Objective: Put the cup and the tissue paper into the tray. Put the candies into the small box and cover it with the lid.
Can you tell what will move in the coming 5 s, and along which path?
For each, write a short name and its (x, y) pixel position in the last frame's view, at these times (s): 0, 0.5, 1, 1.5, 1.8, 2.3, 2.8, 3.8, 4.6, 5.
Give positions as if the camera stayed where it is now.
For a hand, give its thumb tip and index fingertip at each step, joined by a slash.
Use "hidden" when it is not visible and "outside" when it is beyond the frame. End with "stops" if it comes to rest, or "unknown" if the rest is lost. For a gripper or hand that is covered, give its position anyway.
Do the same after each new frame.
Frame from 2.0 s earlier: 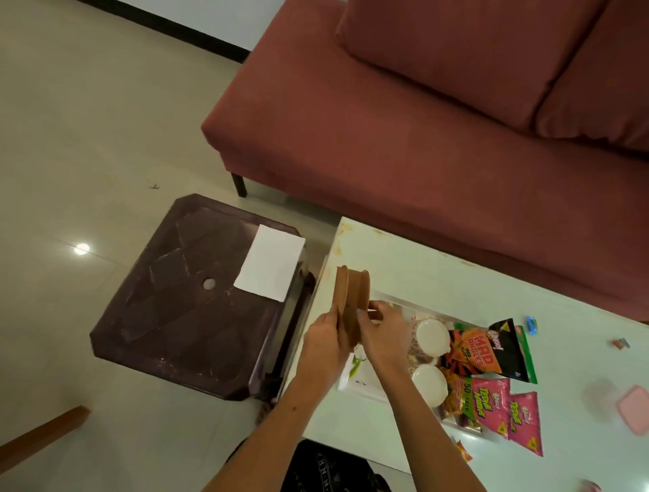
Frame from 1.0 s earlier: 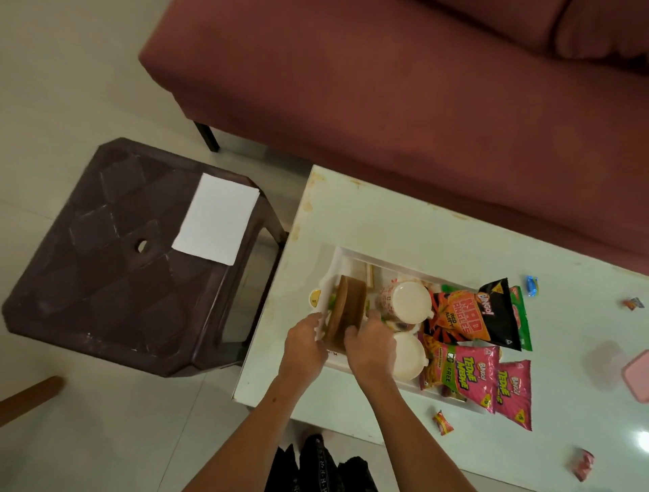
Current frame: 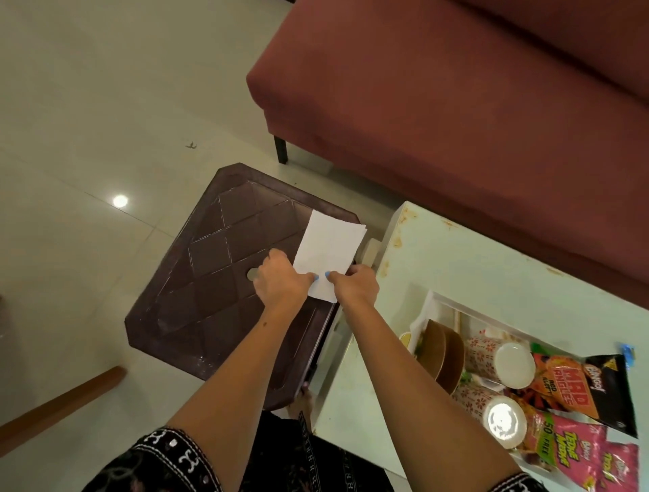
white tissue paper: (329, 254) (403, 306) (432, 350) (414, 351) (407, 350) stops
white serving tray with mugs and snacks: (494, 387) (494, 387) (494, 387) (494, 387) (494, 387) (494, 387) (494, 387) (509, 393) (605, 437) (599, 435)
left hand: (314, 273)/(286, 261) (399, 339)/(399, 339) (446, 400)/(449, 388) (438, 402)/(438, 392) (425, 405)/(424, 391) (425, 399)/(421, 395) (411, 344)/(389, 334) (418, 356)/(416, 344) (506, 392)/(522, 394) (503, 391)/(521, 393)
right hand: (329, 270)/(343, 271) (417, 340)/(422, 333) (463, 411)/(465, 383) (449, 403)/(450, 403) (450, 408)/(444, 406) (562, 436)/(550, 439) (639, 465)/(626, 457) (612, 436)/(591, 436) outside outside

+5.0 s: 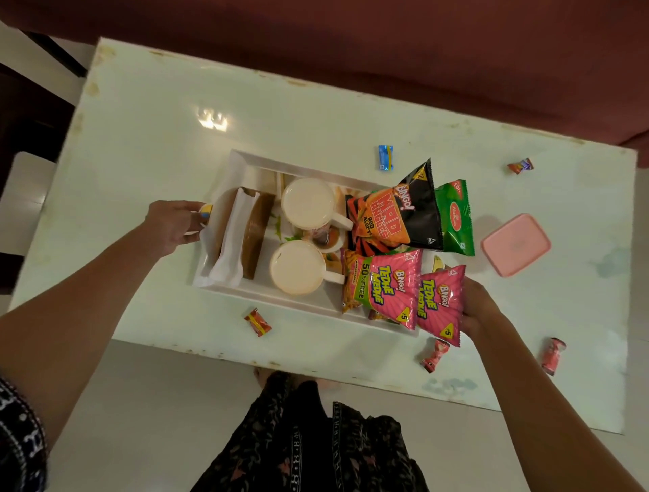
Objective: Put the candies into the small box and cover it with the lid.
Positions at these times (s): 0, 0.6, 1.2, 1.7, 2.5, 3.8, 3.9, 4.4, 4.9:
small clear plastic box: (513, 248) (513, 248) (513, 248) (510, 245) (492, 322) (489, 284) stops
pink box lid: (516, 244) (516, 244) (516, 244) (513, 239) (519, 317) (567, 282) stops
red wrapped candy: (435, 355) (435, 355) (435, 355) (435, 355) hidden (435, 348) (428, 346) (463, 341) (491, 288)
red wrapped candy: (552, 355) (552, 355) (552, 355) (552, 355) (552, 355) (552, 355) (552, 355) (507, 355) (492, 280)
left hand: (199, 217)/(209, 212) (196, 219)/(202, 209) (391, 378)/(409, 372) (512, 417)/(525, 421) (502, 308)/(489, 307) (471, 357)/(469, 350) (464, 362)/(452, 347) (492, 353)/(497, 350) (517, 306)/(512, 286)
right hand: (440, 269)/(435, 281) (450, 279)/(440, 272) (510, 271)/(532, 261) (477, 250)/(500, 228) (519, 331)/(524, 312) (567, 313)/(562, 307) (554, 332)/(564, 327) (529, 352)/(525, 347) (540, 300)/(536, 291)

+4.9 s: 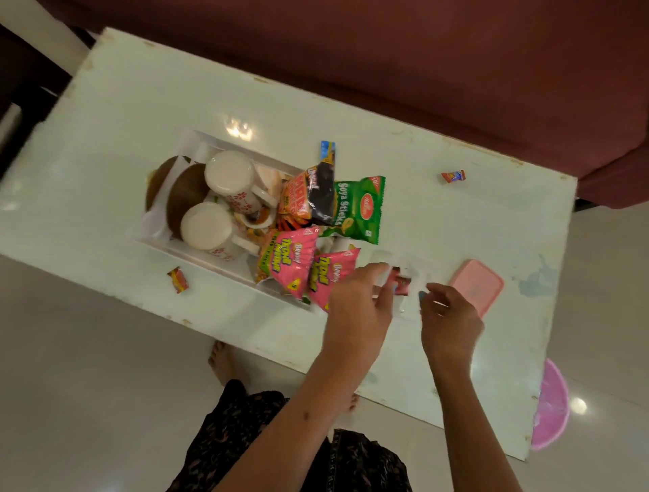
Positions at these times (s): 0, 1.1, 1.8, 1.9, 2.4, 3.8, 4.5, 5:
small clear plastic box: (402, 284) (402, 284) (402, 284) (402, 284) (402, 284) (402, 284) (402, 291) (390, 321)
pink box lid: (476, 288) (476, 288) (476, 288) (476, 288) (476, 288) (476, 288) (472, 285) (435, 323)
purple and brown wrapped candy: (453, 177) (453, 177) (453, 177) (453, 177) (420, 206) hidden (408, 282) (408, 282)
left hand: (376, 278)/(377, 261) (246, 348)/(247, 344) (425, 281)/(423, 267) (429, 270)/(428, 259) (335, 107)/(329, 103) (412, 289)/(414, 283) (393, 296)/(385, 262) (371, 336)/(374, 314)
right hand: (427, 291)/(429, 285) (428, 304)/(425, 300) (444, 223)/(450, 212) (437, 208)/(454, 185) (431, 205)/(421, 203) (421, 300)/(412, 284) (444, 285)/(496, 281) (408, 327)/(456, 307)

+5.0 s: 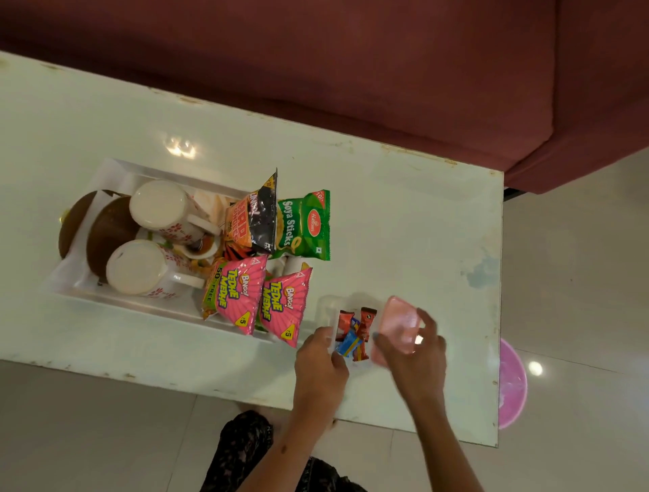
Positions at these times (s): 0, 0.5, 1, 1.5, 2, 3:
small clear plastic box: (354, 334) (350, 341) (357, 344) (360, 342) (358, 335) (332, 289)
pink box lid: (396, 330) (358, 335) (358, 341) (360, 339) (359, 332) (333, 286)
left hand: (335, 354)/(336, 330) (342, 374)/(332, 331) (351, 376)/(338, 299) (349, 355)/(339, 298) (346, 368)/(322, 320) (268, 382)/(270, 362)
right hand: (371, 339)/(413, 310) (331, 349)/(375, 324) (361, 383)/(376, 307) (367, 373)/(374, 304) (377, 344)/(378, 336) (351, 298)/(355, 299)

